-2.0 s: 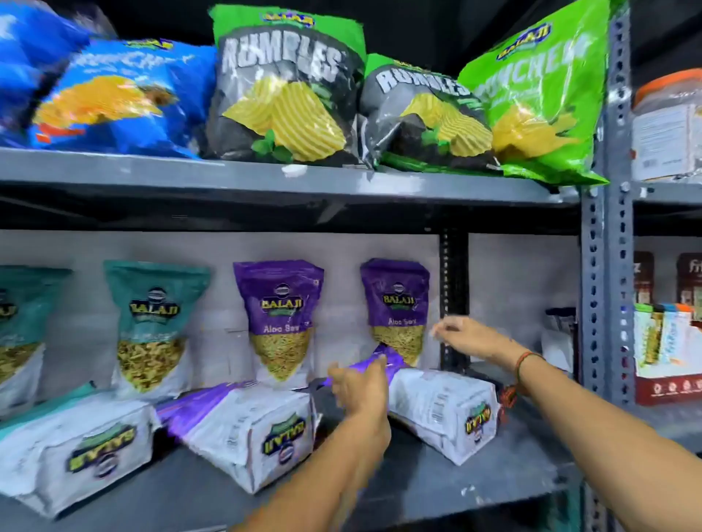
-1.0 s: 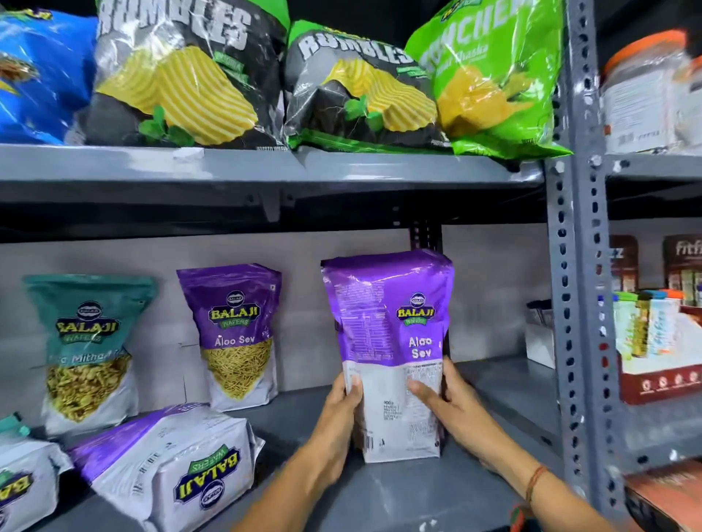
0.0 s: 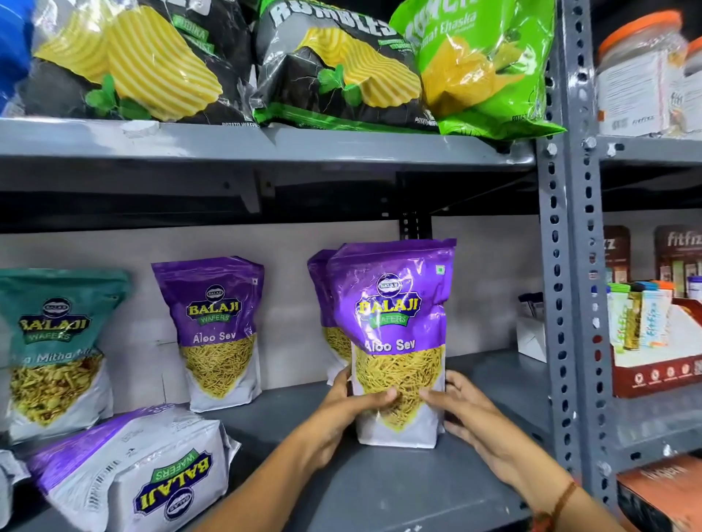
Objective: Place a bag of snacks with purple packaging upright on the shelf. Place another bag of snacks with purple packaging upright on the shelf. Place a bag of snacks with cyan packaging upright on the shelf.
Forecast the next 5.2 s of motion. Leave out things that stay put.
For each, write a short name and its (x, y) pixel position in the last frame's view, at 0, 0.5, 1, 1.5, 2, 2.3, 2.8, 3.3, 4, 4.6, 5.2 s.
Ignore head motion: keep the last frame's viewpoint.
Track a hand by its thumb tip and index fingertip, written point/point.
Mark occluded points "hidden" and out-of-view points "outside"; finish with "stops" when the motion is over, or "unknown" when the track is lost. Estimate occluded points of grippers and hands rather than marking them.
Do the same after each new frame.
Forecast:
purple Balaji Aloo Sev snack bag: (132, 469) (132, 469) (132, 469) (141, 457) (174, 358) (181, 371) (186, 382) (206, 370) stops
cyan Balaji Khatta Mitha Mix snack bag: (9, 483) (9, 483) (9, 483) (9, 483) (9, 483) (9, 483) (9, 483) (9, 483) (9, 483) (9, 494) (49, 355)
left hand: (399, 404)/(376, 372) (387, 372)/(328, 346) (79, 447)/(58, 423) (125, 452)/(145, 437) (145, 403)/(156, 375) (151, 398)/(166, 381) (131, 408)/(154, 425) (166, 439)/(186, 409) outside outside outside
right hand: (418, 401)/(419, 382) (427, 354)/(461, 322) (195, 374)/(197, 378) (153, 419)/(184, 432) (183, 418)/(201, 374) (181, 427)/(221, 371) (147, 443)/(206, 386) (214, 442)/(230, 407) (30, 397)/(69, 334) outside outside

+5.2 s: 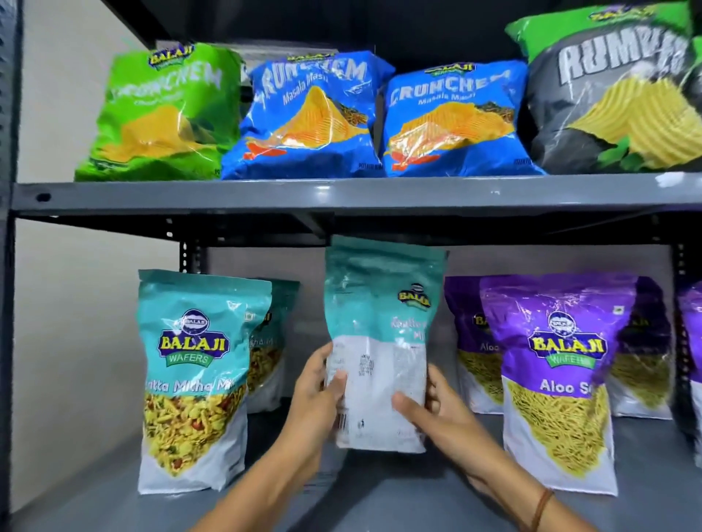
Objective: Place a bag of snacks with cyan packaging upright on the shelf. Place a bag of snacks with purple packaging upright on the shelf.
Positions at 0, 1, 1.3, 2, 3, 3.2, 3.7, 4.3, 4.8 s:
purple Balaji Aloo Sev snack bag: (558, 382) (558, 382) (558, 382) (558, 382) (558, 382) (558, 382) (558, 382) (558, 382) (539, 380)
cyan Balaji Khatta Mitha Mix snack bag: (381, 346) (385, 388) (382, 383) (392, 373) (381, 371) (370, 376) (361, 375) (354, 378) (354, 378)
left hand: (343, 376)/(346, 349) (332, 406)/(347, 418) (372, 423)/(364, 409) (380, 440)/(342, 389) (382, 449)/(362, 405) (370, 457)/(351, 413) (384, 438)/(307, 354) (568, 489)/(490, 399) (581, 485)/(523, 425)
right hand: (389, 399)/(398, 370) (369, 455)/(408, 395) (400, 454)/(405, 421) (420, 443)/(414, 413) (400, 438)/(399, 403) (393, 447)/(390, 409) (396, 433)/(409, 381) (593, 429)/(612, 399) (603, 465)/(571, 424)

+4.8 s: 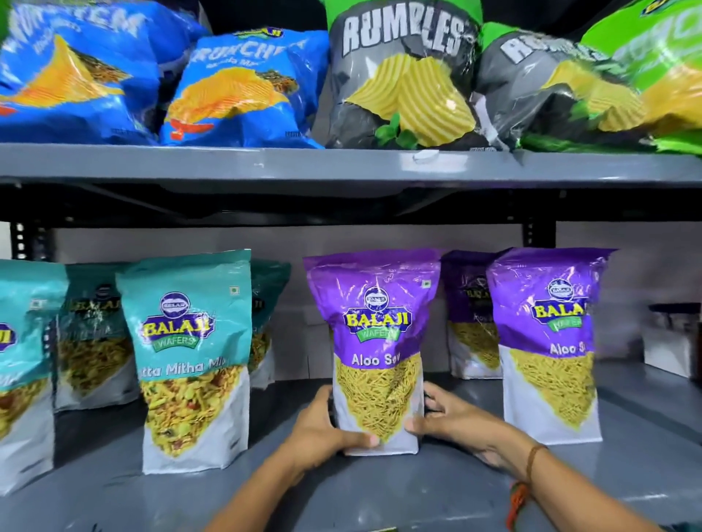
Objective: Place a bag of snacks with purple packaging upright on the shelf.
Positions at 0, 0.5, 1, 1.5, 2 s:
purple Balaji Aloo Sev snack bag: (550, 346) (550, 346) (550, 346) (523, 351) (511, 353)
purple Balaji Aloo Sev snack bag: (375, 353) (358, 353) (352, 358) stops
left hand: (378, 448)/(353, 397) (383, 395)/(300, 331) (566, 442)/(502, 354) (568, 442)/(525, 401) (561, 449)/(508, 401)
right hand: (403, 428)/(396, 392) (397, 419)/(404, 369) (587, 348)/(626, 318) (587, 437)/(571, 390) (583, 444)/(564, 392)

